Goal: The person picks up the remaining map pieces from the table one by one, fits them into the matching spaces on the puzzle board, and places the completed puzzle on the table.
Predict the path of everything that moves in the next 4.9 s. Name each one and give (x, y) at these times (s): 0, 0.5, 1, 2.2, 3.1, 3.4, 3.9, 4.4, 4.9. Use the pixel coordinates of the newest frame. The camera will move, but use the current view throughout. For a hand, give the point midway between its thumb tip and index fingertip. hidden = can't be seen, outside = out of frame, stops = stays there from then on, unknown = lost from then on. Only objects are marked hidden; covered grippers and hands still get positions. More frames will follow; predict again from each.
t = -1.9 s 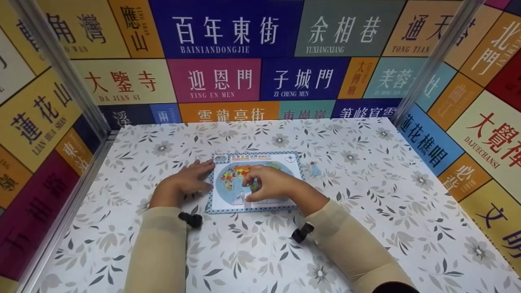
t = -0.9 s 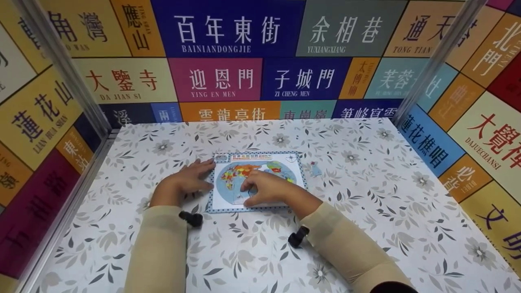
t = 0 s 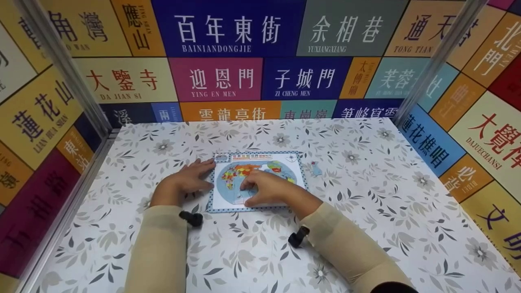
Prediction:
right hand: (248, 194) (248, 195) (249, 194) (256, 185) (308, 149) (314, 151) (322, 154) (322, 160) (320, 160)

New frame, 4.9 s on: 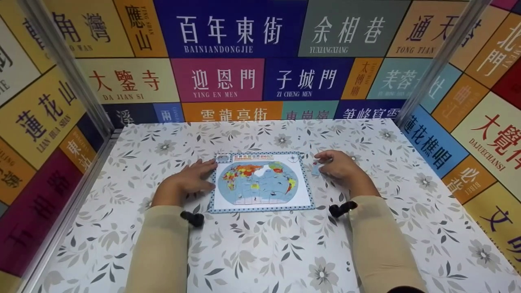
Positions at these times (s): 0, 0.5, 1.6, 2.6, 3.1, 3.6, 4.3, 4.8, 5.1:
light blue map piece with a narrow tip: (315, 169) (312, 170) (312, 170) (304, 164) (288, 165) (269, 168) (262, 169) stops
right hand: (322, 161) (321, 161) (322, 163) (314, 156) (301, 155) (281, 159) (273, 161) stops

